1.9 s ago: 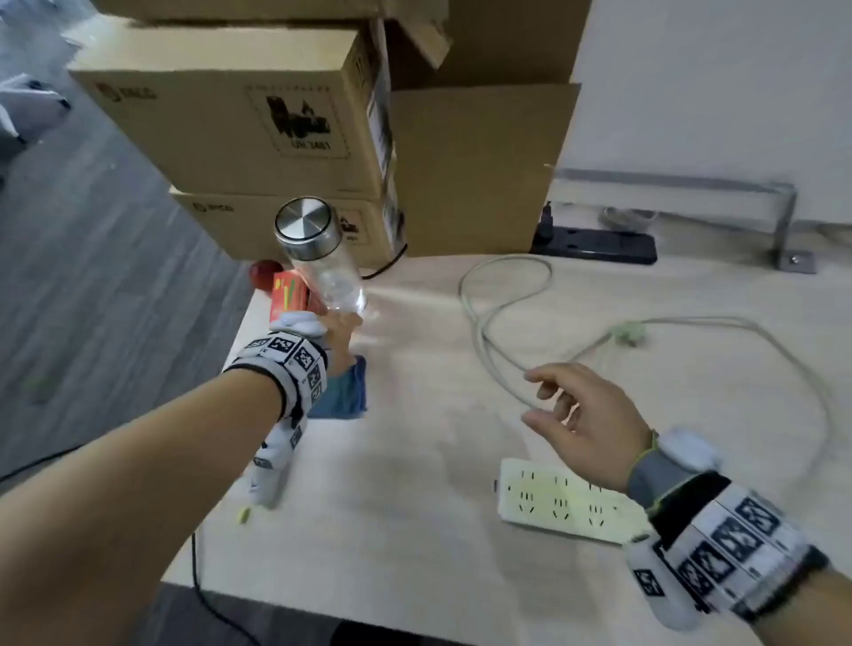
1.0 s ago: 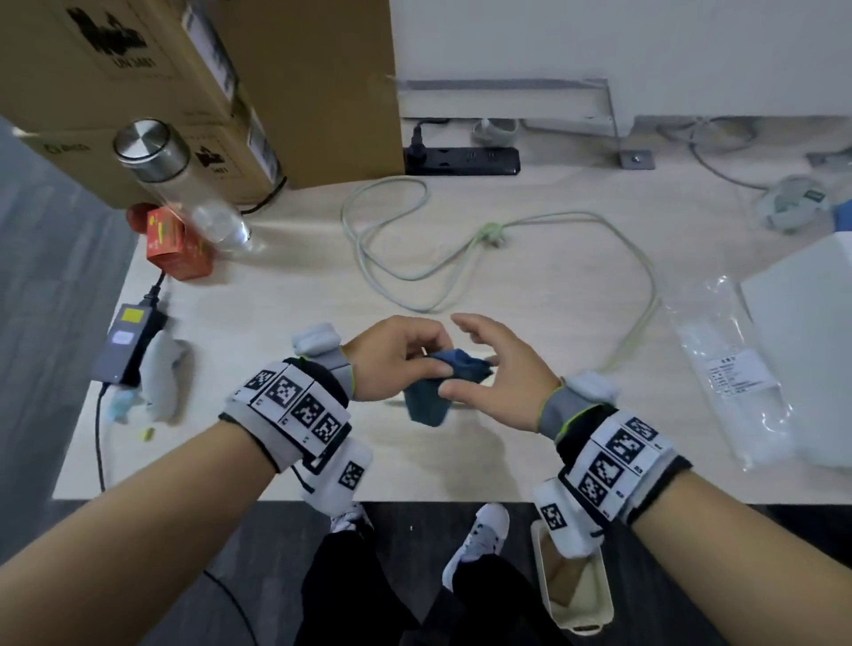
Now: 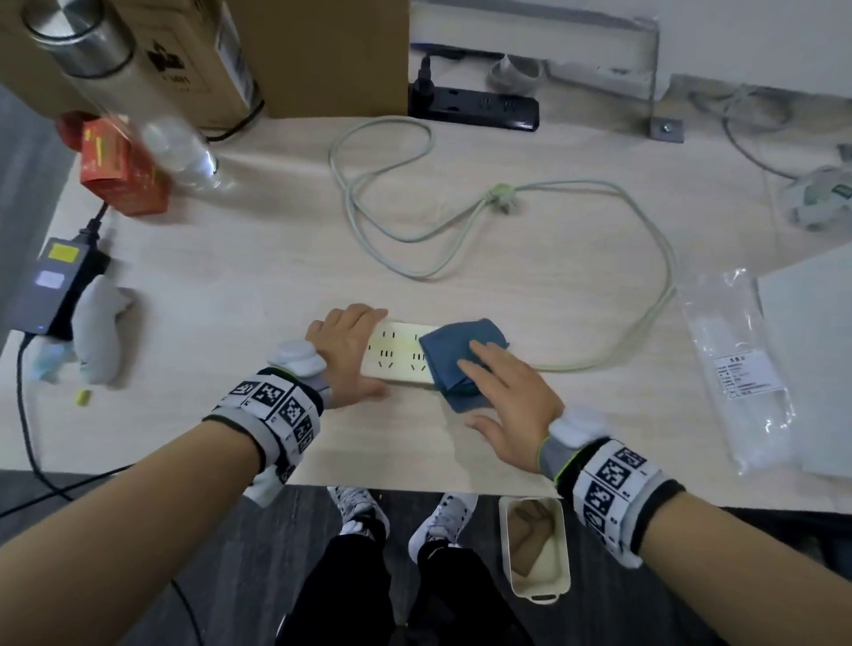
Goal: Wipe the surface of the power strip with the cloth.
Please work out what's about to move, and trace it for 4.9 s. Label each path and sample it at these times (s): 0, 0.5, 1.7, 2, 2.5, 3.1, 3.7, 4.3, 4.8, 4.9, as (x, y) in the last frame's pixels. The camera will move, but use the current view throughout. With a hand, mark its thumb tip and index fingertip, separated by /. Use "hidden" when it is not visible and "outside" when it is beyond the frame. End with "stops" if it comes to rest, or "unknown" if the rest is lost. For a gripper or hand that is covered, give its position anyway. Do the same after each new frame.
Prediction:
blue cloth: (463, 360) (388, 347) (417, 350) (444, 347) (398, 344) (459, 352) (477, 353) (478, 357) (405, 348) (450, 351)
left hand: (392, 391)/(383, 313) (385, 377)/(384, 325) (392, 381)/(387, 334) (388, 383)/(388, 330) (393, 380)/(384, 332) (386, 388)/(387, 333) (391, 387)/(390, 331) (387, 387)/(387, 334) (394, 385)/(381, 339) (389, 390)/(387, 335)
right hand: (467, 427)/(465, 371) (383, 403)/(375, 365) (413, 414)/(405, 367) (454, 399)/(445, 353) (388, 404)/(384, 361) (469, 399)/(449, 365) (487, 400)/(473, 362) (487, 407)/(473, 367) (413, 401)/(400, 360) (463, 407)/(444, 367)

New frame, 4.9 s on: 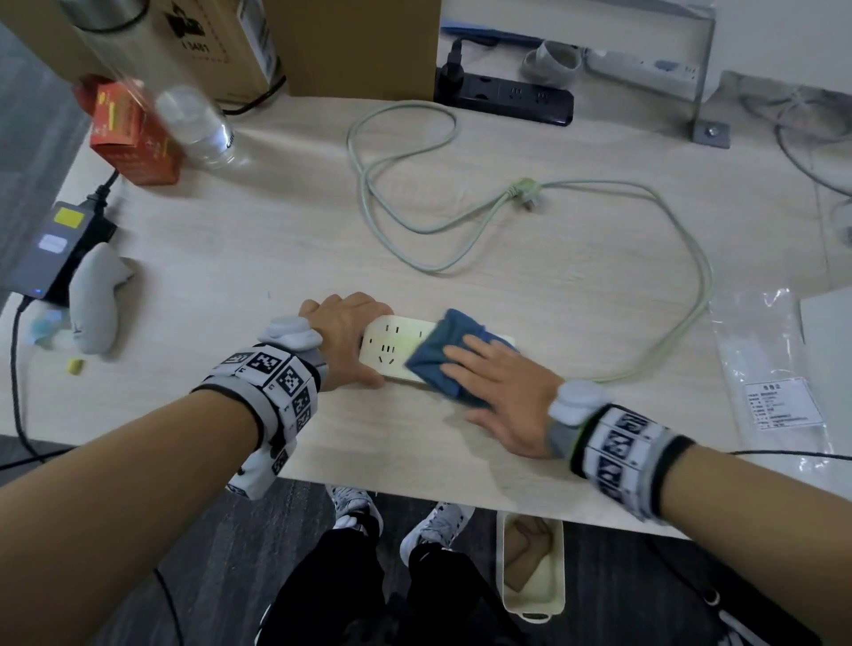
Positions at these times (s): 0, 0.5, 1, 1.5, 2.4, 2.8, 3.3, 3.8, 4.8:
blue cloth: (455, 352) (465, 355) (454, 373) (480, 360) (426, 345) (497, 362) (413, 347) (415, 346) (472, 356)
right hand: (464, 413)/(448, 368) (493, 395)/(464, 378) (487, 330)/(481, 302) (473, 428)/(459, 370) (404, 421)/(399, 353) (489, 434)/(476, 367) (398, 419)/(385, 354) (388, 425)/(383, 354) (462, 400)/(447, 364)

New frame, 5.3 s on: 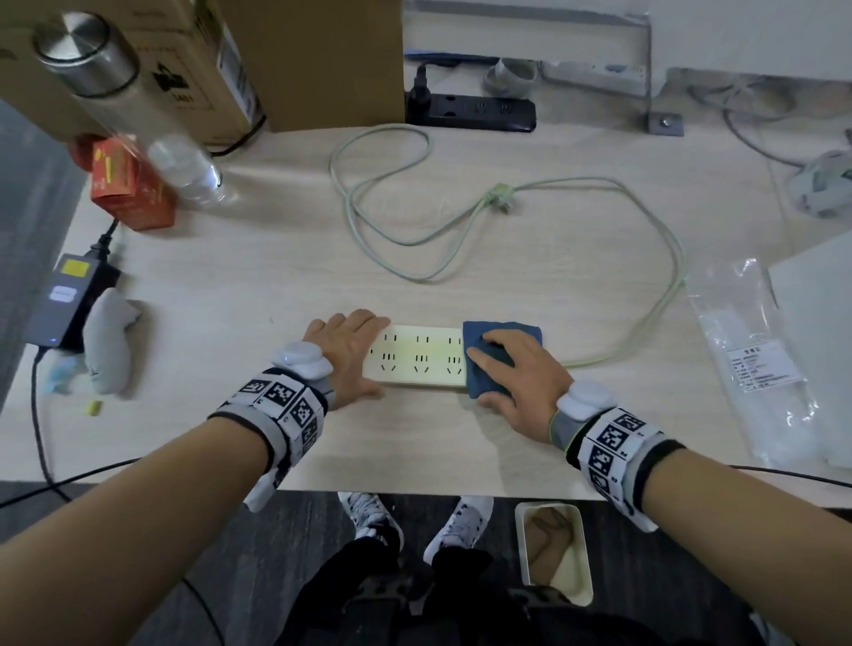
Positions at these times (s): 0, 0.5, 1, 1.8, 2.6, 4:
blue cloth: (502, 356) (484, 326) (480, 322) (422, 316) (422, 314) (479, 356)
white power strip: (435, 356) (430, 334) (435, 316) (438, 313) (437, 311) (436, 357)
left hand: (388, 393)/(386, 321) (392, 353)/(394, 308) (381, 319)/(387, 306) (384, 321)/(385, 310) (382, 321)/(382, 311) (396, 387)/(387, 328)
right hand: (483, 404)/(476, 358) (493, 329)/(476, 319) (481, 344)/(474, 324) (445, 344)/(417, 313) (456, 350)/(436, 336) (496, 398)/(481, 359)

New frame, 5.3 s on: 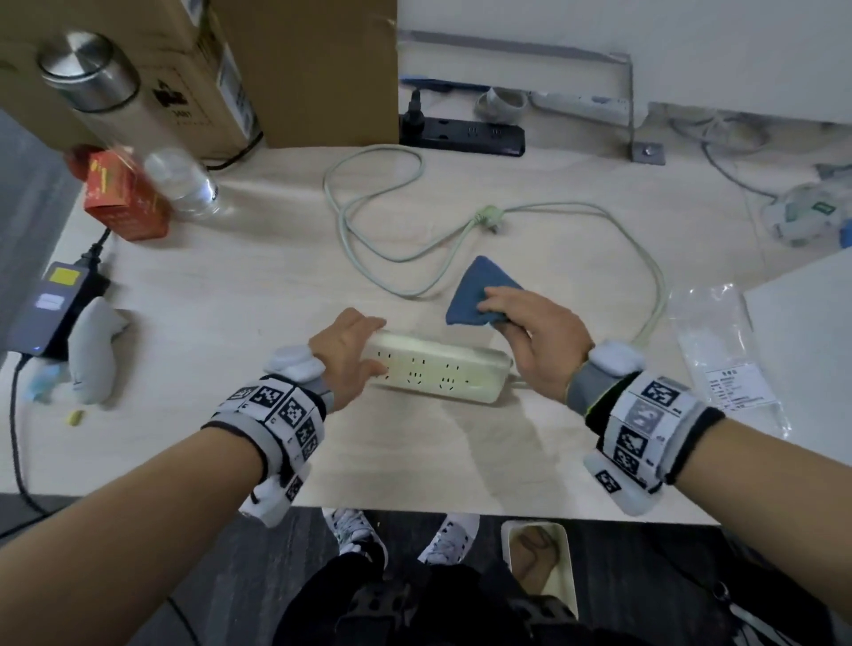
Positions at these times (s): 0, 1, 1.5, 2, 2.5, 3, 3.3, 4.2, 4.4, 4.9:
blue cloth: (479, 293) (463, 370) (383, 359) (470, 366) (405, 363) (468, 337) (468, 358) (473, 358) (466, 353) (460, 362)
left hand: (383, 365)/(381, 322) (378, 377)/(369, 363) (384, 374)/(372, 358) (386, 374)/(381, 356) (384, 370)/(374, 366) (388, 352)/(383, 340) (399, 408)/(396, 328) (382, 397)/(393, 338) stops
right hand: (501, 320)/(483, 305) (483, 404)/(468, 364) (397, 406)/(388, 350) (497, 393)/(475, 369) (441, 392)/(415, 367) (492, 339)/(477, 326) (489, 410)/(472, 376) (499, 439)/(467, 371) (470, 430)/(452, 365) (462, 418)/(443, 362)

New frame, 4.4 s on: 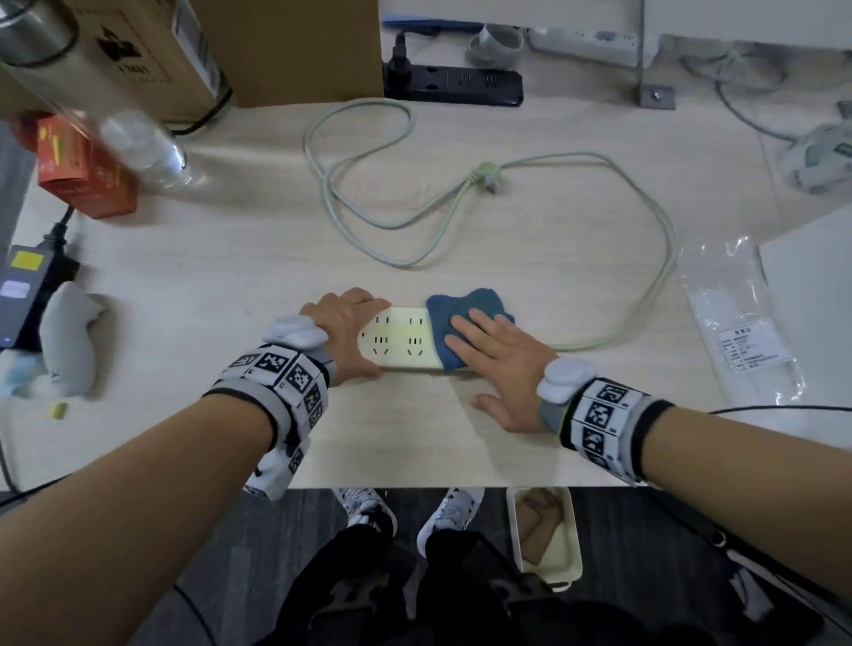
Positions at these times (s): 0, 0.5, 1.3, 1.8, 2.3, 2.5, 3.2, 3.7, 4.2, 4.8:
blue cloth: (467, 325) (461, 334) (513, 318) (499, 322) (493, 301) (489, 324) (462, 343) (411, 342) (396, 343) (466, 346)
white power strip: (430, 338) (428, 342) (444, 334) (440, 371) (450, 368) (443, 365) (425, 349) stops
left hand: (383, 376)/(389, 312) (382, 377)/(386, 319) (432, 362)/(415, 297) (426, 313)/(385, 343) (425, 422)/(411, 332) (393, 401)/(389, 341) (376, 385)/(378, 322) stops
right hand: (474, 404)/(453, 338) (466, 393)/(443, 335) (542, 331)/(521, 312) (520, 325)/(510, 317) (516, 308)/(496, 297) (523, 313)/(498, 300) (465, 414)/(456, 350) (412, 417)/(404, 350) (395, 417)/(383, 352) (500, 395)/(468, 377)

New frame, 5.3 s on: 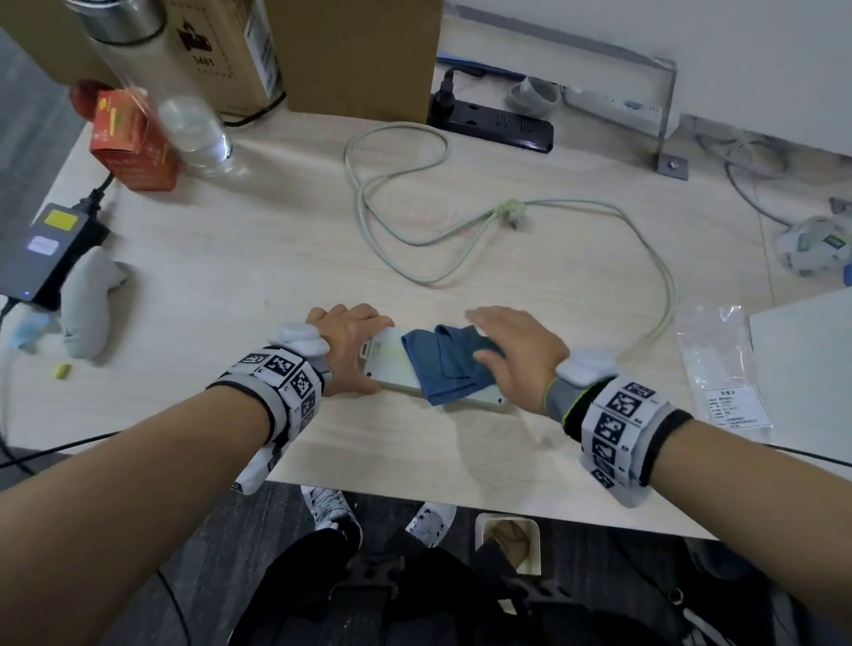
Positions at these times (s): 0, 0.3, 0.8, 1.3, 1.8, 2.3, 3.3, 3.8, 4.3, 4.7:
blue cloth: (450, 362) (449, 370) (398, 361) (479, 379) (394, 355) (440, 365) (395, 357) (459, 372) (442, 370) (518, 369)
white power strip: (437, 366) (436, 369) (434, 365) (432, 366) (436, 366) (432, 363) (434, 366) (431, 367) (427, 365) (478, 377)
left hand: (381, 390)/(391, 335) (384, 388)/(392, 336) (383, 401)/(389, 339) (382, 390)/(390, 334) (383, 399)/(387, 342) (386, 389)/(390, 336) (381, 396)/(389, 335) (382, 389)/(388, 334) (387, 388)/(387, 330) (460, 416)/(467, 326)
right hand: (479, 348)/(470, 311) (458, 433)/(453, 372) (386, 440)/(390, 362) (491, 446)/(481, 377) (378, 421)/(379, 351) (434, 437)/(431, 364) (379, 424)/(379, 352) (446, 430)/(445, 368) (458, 418)/(440, 378) (550, 364)/(532, 357)

